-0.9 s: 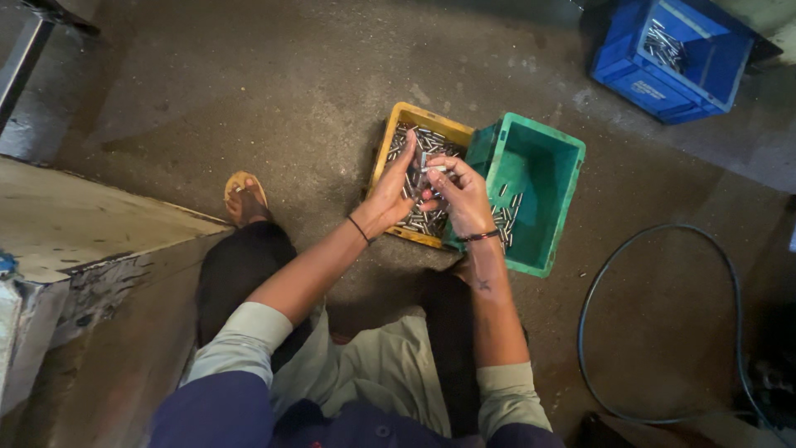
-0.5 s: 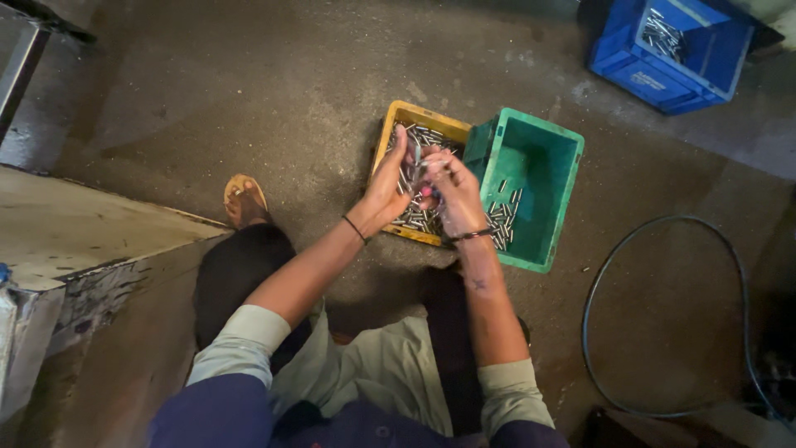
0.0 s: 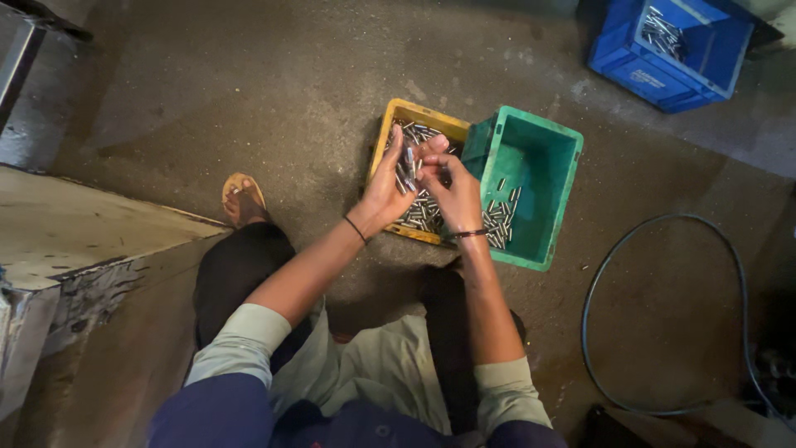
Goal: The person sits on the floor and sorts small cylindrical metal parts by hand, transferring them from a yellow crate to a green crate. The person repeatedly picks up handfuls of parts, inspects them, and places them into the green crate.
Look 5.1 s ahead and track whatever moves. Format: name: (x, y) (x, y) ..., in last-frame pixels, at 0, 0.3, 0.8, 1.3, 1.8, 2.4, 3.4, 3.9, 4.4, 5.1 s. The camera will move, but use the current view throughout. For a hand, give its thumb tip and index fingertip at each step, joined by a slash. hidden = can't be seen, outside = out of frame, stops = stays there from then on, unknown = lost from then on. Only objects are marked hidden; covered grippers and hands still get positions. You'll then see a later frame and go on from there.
left hand: (391, 128)/(435, 138) (392, 130)/(436, 140) (381, 123)/(421, 128) (401, 135)/(438, 151) (407, 140)/(431, 151) (395, 126)/(432, 145) (398, 134)/(431, 151) (406, 139)/(441, 149) (405, 136)/(442, 155) (403, 133)/(440, 145)
right hand: (422, 176)/(431, 164) (416, 179)/(425, 164) (424, 210)/(421, 201) (429, 174)/(430, 170) (427, 176)/(425, 168) (407, 197)/(416, 178) (452, 168)/(441, 166) (407, 185)/(414, 178) (438, 173)/(434, 163) (425, 179)/(432, 174)

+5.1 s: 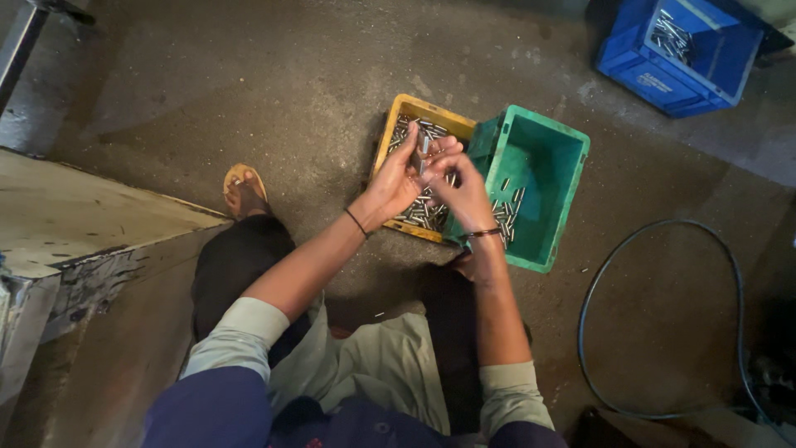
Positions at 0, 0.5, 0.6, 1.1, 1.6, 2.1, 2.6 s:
small flat metal gauge: (422, 148) (430, 155) (432, 158) (415, 147) (423, 173) (424, 179) (418, 177)
left hand: (408, 129)/(445, 142) (419, 133)/(442, 149) (421, 137)/(447, 153) (402, 127)/(425, 139) (412, 154)/(432, 171) (414, 160)/(432, 177) (409, 160)/(425, 175)
right hand: (428, 176)/(436, 171) (447, 175)/(445, 166) (444, 173)/(440, 164) (449, 175)/(450, 163) (488, 180)/(508, 164) (452, 237)/(471, 197) (461, 218)/(469, 195)

